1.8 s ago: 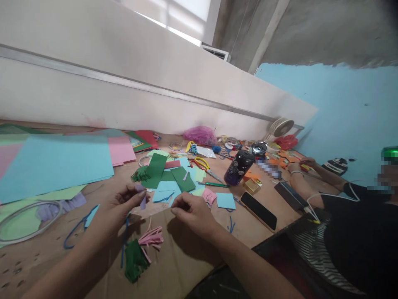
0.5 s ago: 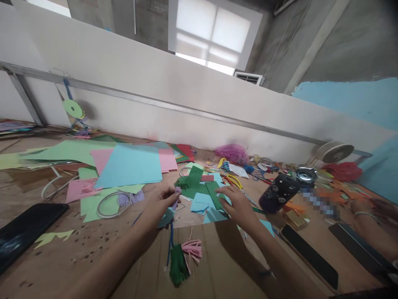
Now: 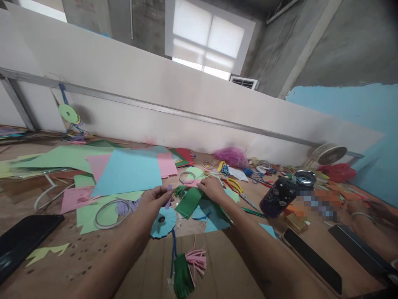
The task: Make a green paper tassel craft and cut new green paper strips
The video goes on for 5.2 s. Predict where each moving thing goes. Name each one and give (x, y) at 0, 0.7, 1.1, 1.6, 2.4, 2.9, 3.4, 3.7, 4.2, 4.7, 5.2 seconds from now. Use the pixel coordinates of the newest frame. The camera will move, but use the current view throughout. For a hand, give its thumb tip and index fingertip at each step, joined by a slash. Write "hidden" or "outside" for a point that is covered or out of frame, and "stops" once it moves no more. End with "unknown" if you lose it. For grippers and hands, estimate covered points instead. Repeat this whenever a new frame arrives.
small purple paper strip: (169, 197) (169, 196) (170, 196) (171, 197) (174, 198) (178, 196) (175, 194) (177, 196) (178, 196) stops
thin white tape roll: (187, 178) (186, 182) (190, 185) (185, 189) (186, 197) (192, 200) (188, 203) (188, 207) stops
dark green paper rectangle: (190, 202) (184, 213) stops
right hand: (198, 182)/(200, 186) (195, 176)/(194, 175) (192, 195)/(193, 197) (188, 200)/(187, 202) (187, 199)/(189, 200) (189, 194)/(190, 196) (186, 199)/(188, 201) (183, 203)/(184, 204) (184, 200)/(185, 202) stops

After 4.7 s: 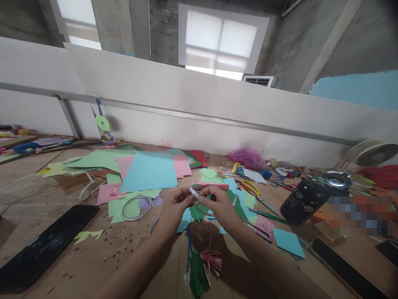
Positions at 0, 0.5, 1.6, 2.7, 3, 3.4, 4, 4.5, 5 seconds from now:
left hand: (200, 195)/(198, 191) (200, 195)/(198, 191) (196, 191)/(196, 191) (187, 187)/(187, 189) (188, 186)/(186, 188) (188, 185)/(185, 187) (188, 186)/(184, 187) (189, 186)/(185, 187) (189, 184)/(182, 174)
right hand: (198, 197)/(200, 198) (198, 196)/(199, 198) (198, 196)/(200, 198) (202, 196)/(200, 190) (202, 195)/(201, 193) (203, 193)/(202, 196) (202, 195)/(199, 194) (200, 196)/(198, 196) (204, 198)/(202, 200)

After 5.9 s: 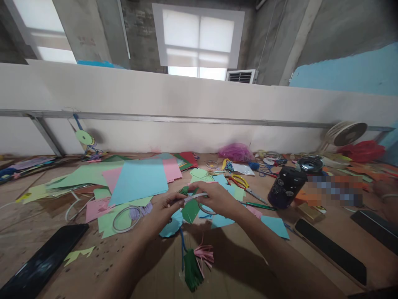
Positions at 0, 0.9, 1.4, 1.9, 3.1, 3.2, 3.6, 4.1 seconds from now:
small purple paper strip: (189, 199) (206, 200) (200, 195) (200, 195) (200, 197) (201, 197) (204, 198) (205, 198)
thin white tape roll: (203, 202) (215, 196) (206, 190) (206, 189) (205, 189) (206, 190) (208, 191) (209, 192)
small metal snips: hidden hidden (243, 213) (252, 204) (212, 204) stops
left hand: (186, 200)/(189, 201) (207, 204)/(207, 207) (203, 203)/(200, 201) (204, 202)/(200, 201) (203, 204)/(204, 207) (203, 205)/(204, 208) (206, 208)/(205, 210) (206, 209)/(206, 212)
right hand: (199, 198)/(189, 190) (220, 197)/(213, 184) (251, 219)/(243, 216) (259, 210)/(256, 209) (214, 202)/(209, 213) (213, 201)/(209, 213) stops

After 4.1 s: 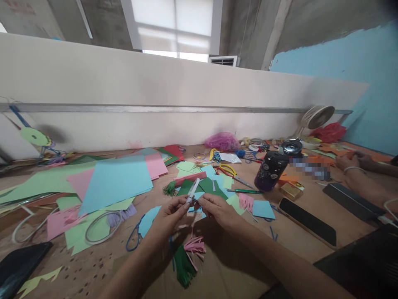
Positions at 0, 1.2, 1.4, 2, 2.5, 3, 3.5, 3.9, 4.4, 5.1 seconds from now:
small purple paper strip: (192, 194) (189, 191) (190, 193) (205, 202) (193, 198) (191, 209) (196, 206) stops
thin white tape roll: (195, 186) (191, 183) (193, 184) (216, 197) (227, 183) (222, 188) stops
small metal snips: (199, 200) (218, 189) (232, 190) (247, 200) stops
left hand: (193, 205)/(194, 207) (193, 202)/(191, 204) (194, 203)/(193, 207) (206, 211)/(204, 216) (197, 198)/(196, 201) (196, 206)/(194, 192) (197, 208)/(192, 216) (198, 209)/(196, 216) (200, 214)/(198, 214) (199, 210)/(194, 215)
right hand: (199, 198)/(198, 210) (218, 187)/(215, 197) (235, 191)/(235, 197) (216, 199)/(209, 196) (232, 185)/(222, 174) (192, 197)/(194, 200) (199, 198)/(204, 200) (201, 197)/(206, 200) (200, 197)/(205, 201) (201, 197)/(200, 200)

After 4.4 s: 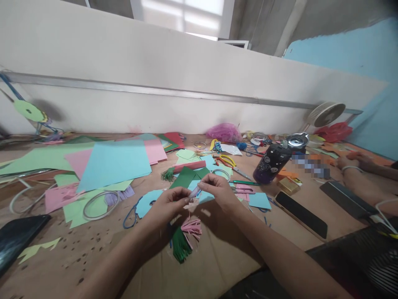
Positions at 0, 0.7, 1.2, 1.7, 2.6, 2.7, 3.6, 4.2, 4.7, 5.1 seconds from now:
small purple paper strip: (195, 193) (194, 191) (190, 183) (184, 180) (194, 184) (194, 185) (197, 186) (197, 184) (190, 183) (189, 190)
thin white tape roll: (221, 177) (221, 177) (219, 174) (224, 170) (230, 167) stops
left hand: (196, 199)/(194, 199) (196, 196)/(191, 200) (191, 192)/(188, 191) (186, 188)/(182, 185) (192, 194)/(190, 189) (192, 193)/(189, 196) (194, 195)/(194, 198) (194, 193)/(190, 200) (193, 191)/(192, 195) (193, 191)/(192, 196)
right hand: (198, 184)/(203, 187) (199, 183)/(198, 186) (215, 171)/(212, 172) (224, 175)/(223, 176) (189, 187)/(192, 191) (191, 186)/(194, 190) (195, 185)/(196, 191) (197, 183)/(198, 188) (194, 191)/(191, 193) (194, 193)/(190, 195)

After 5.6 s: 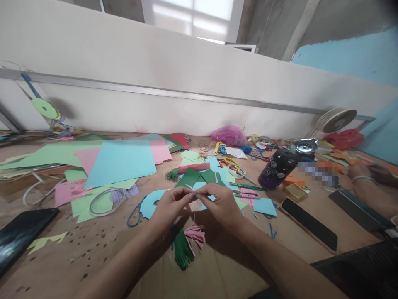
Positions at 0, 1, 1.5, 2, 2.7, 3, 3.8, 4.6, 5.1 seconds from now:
white tape backing strip: hidden hidden hidden hidden hidden hidden (204, 180) (210, 174) (211, 179)
left hand: (198, 194)/(196, 199) (197, 195)/(196, 198) (196, 194)/(196, 198) (197, 194)/(197, 197) (196, 195)/(195, 198) (196, 195)/(196, 198) (189, 197)/(187, 198) (188, 199)/(184, 198) (190, 201)/(187, 199)
right hand: (198, 194)/(194, 197) (199, 195)/(195, 198) (200, 194)/(195, 197) (199, 194)/(194, 197) (199, 195)/(195, 197) (200, 193)/(196, 197) (212, 179)/(211, 181) (221, 172)/(221, 174) (221, 177)/(219, 179)

